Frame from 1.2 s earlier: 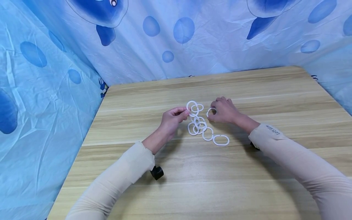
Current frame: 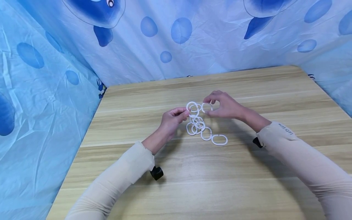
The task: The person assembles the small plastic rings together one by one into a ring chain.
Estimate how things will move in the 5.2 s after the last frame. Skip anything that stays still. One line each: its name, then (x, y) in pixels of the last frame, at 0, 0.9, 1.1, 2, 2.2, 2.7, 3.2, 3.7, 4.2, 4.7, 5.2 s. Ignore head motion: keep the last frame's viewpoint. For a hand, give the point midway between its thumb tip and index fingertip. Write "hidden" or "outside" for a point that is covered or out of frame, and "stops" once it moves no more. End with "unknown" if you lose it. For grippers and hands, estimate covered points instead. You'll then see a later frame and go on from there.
white plastic C-ring: (207, 108) (204, 114) (203, 114) (202, 114) (202, 114) (199, 115) (197, 117) (196, 113) (193, 110) stops
right hand: (202, 108) (199, 113) (199, 113) (198, 114) (197, 115) (194, 116) (193, 118) (195, 112) (209, 113) (214, 120) (216, 138)

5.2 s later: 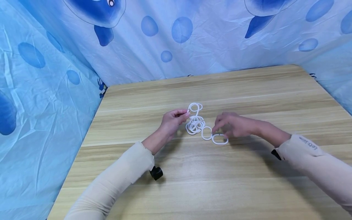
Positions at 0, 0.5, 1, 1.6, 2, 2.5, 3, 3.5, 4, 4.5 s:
white plastic C-ring: (220, 139) (220, 139) (220, 138) (220, 138) (222, 136) (220, 133) (214, 116) (206, 109) (197, 103) (190, 109)
right hand: (217, 137) (216, 143) (217, 142) (216, 142) (217, 140) (215, 136) (210, 117) (203, 109) (193, 103) (187, 109)

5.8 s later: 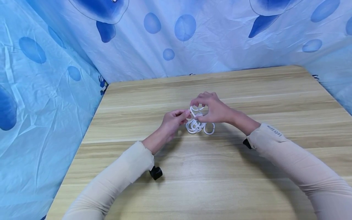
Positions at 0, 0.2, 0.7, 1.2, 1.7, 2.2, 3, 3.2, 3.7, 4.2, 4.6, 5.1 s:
white plastic C-ring: (195, 113) (195, 114) (191, 111) (190, 107) (190, 107) (190, 107) (190, 108) (190, 108) (192, 108) (192, 109) stops
white plastic C-ring: (209, 128) (209, 128) (209, 128) (209, 128) (209, 128) (209, 128) (210, 127) (210, 127) (210, 125) (210, 113) (207, 107) (201, 103)
left hand: (187, 112) (188, 112) (187, 110) (183, 107) (182, 107) (183, 107) (183, 108) (183, 109) (184, 109) (184, 109) (185, 110) (187, 111)
right hand: (190, 113) (189, 114) (189, 107) (204, 100) (207, 113) (206, 118) (205, 129) (205, 129) (206, 125) (207, 113) (204, 108) (197, 103)

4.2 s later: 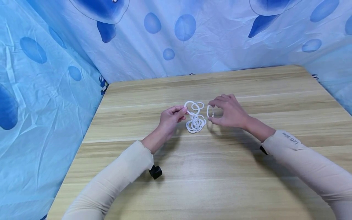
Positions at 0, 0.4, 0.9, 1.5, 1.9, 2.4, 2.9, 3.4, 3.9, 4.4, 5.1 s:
white plastic C-ring: (210, 112) (207, 106) (200, 102) (197, 106) (195, 107) (194, 111) (193, 119) (193, 121) (189, 106) (188, 105) (185, 104)
left hand: (184, 108) (184, 109) (187, 111) (187, 111) (184, 108) (186, 107) (188, 114) (187, 119) (182, 107) (182, 105) (178, 104)
right hand: (206, 113) (203, 107) (197, 102) (193, 106) (193, 107) (191, 111) (189, 115) (203, 103) (199, 104) (197, 105) (194, 110)

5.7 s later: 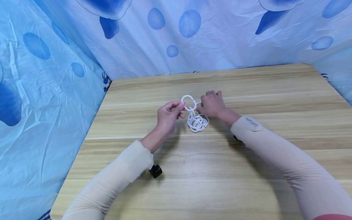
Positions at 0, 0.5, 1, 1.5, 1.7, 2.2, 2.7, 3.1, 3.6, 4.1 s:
white plastic C-ring: (200, 106) (206, 102) (211, 102) (205, 104) (202, 108) (201, 105) (200, 106) (197, 108) (194, 107) (191, 107)
left hand: (181, 103) (182, 103) (184, 103) (186, 104) (187, 104) (185, 104) (192, 108) (189, 109) (186, 106) (183, 106)
right hand: (198, 108) (201, 103) (205, 101) (200, 104) (198, 107) (197, 106) (195, 108) (200, 107) (201, 119) (202, 121)

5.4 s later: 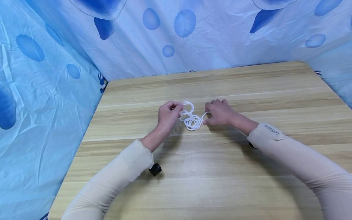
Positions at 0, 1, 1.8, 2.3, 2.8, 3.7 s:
white plastic C-ring: (188, 107) (192, 109) (193, 109) (196, 111) (193, 109) hidden
white plastic C-ring: (207, 117) (208, 108) (204, 99) (197, 99) (190, 106) (189, 110)
left hand: (180, 106) (184, 108) (185, 106) (187, 108) (184, 105) (185, 108)
right hand: (203, 118) (205, 108) (199, 99) (192, 99) (188, 106) (189, 108)

